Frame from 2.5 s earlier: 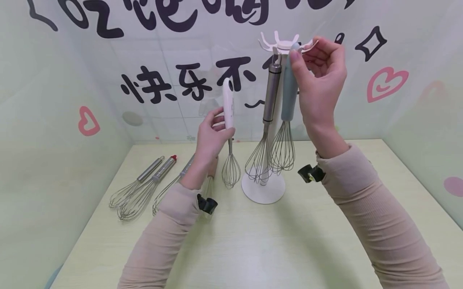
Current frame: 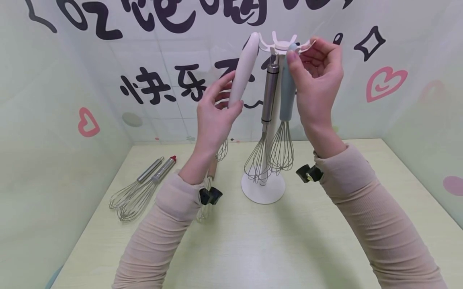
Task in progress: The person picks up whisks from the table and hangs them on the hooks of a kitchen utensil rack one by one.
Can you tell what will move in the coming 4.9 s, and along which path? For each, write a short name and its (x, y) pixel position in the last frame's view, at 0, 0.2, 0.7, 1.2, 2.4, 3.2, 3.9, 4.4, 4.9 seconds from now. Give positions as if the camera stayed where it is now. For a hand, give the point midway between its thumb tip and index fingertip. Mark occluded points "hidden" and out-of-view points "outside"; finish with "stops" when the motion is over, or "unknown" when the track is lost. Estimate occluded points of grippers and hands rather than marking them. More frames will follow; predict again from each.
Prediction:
white-handled whisk: (237, 95) (234, 92) (231, 90) (230, 93) (245, 103) (246, 103) stops
left hand: (232, 87) (231, 87) (229, 86) (229, 88) (242, 101) (236, 101) (224, 103) (215, 109) (211, 116)

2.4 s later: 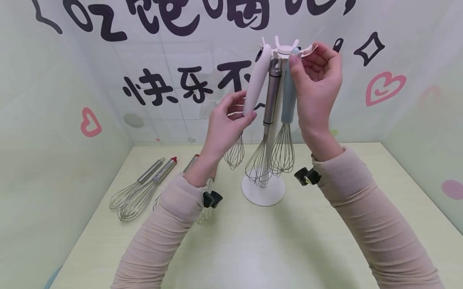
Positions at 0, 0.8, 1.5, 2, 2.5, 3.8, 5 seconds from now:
left hand: (245, 103) (239, 103) (227, 105) (218, 111) (213, 117) (209, 135) (208, 144)
right hand: (295, 53) (295, 53) (296, 53) (296, 53) (297, 53) (301, 52) (307, 52)

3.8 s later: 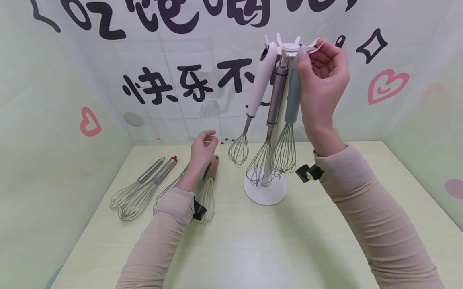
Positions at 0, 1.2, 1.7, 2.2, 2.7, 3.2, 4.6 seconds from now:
left hand: (209, 134) (208, 144) (209, 151) (209, 156) (209, 159) (210, 161) (211, 169)

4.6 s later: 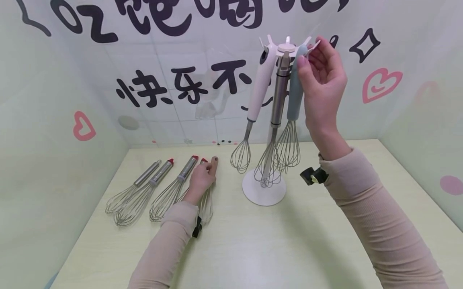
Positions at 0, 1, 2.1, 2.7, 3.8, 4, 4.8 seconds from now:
brown-handled whisk: (209, 184) (209, 180) (210, 174) (210, 169) (206, 145) (205, 143) (211, 138)
left hand: (207, 171) (206, 164) (206, 157) (204, 152) (200, 130) (199, 127) (208, 119)

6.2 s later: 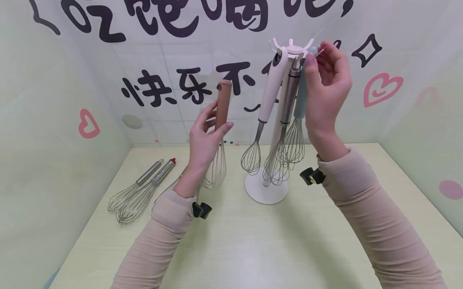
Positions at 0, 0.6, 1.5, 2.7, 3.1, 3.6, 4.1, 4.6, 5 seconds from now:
brown-handled whisk: (220, 132) (221, 131) (224, 124) (228, 121) (229, 119) (232, 115) (238, 109) (246, 102) (250, 99)
left hand: (218, 111) (219, 109) (222, 103) (228, 99) (228, 97) (232, 92) (239, 87) (247, 81) (251, 78)
right hand: (308, 50) (298, 51) (300, 53) (303, 54) stops

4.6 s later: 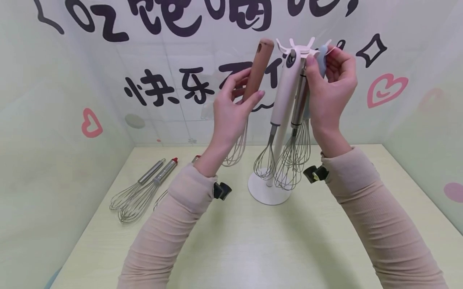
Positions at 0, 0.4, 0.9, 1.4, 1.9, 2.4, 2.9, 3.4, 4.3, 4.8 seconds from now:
brown-handled whisk: (249, 102) (253, 99) (254, 97) (257, 97) stops
left hand: (251, 81) (255, 78) (258, 75) (262, 76) (262, 79) (258, 81) (258, 83) (253, 90) (224, 87) (205, 99)

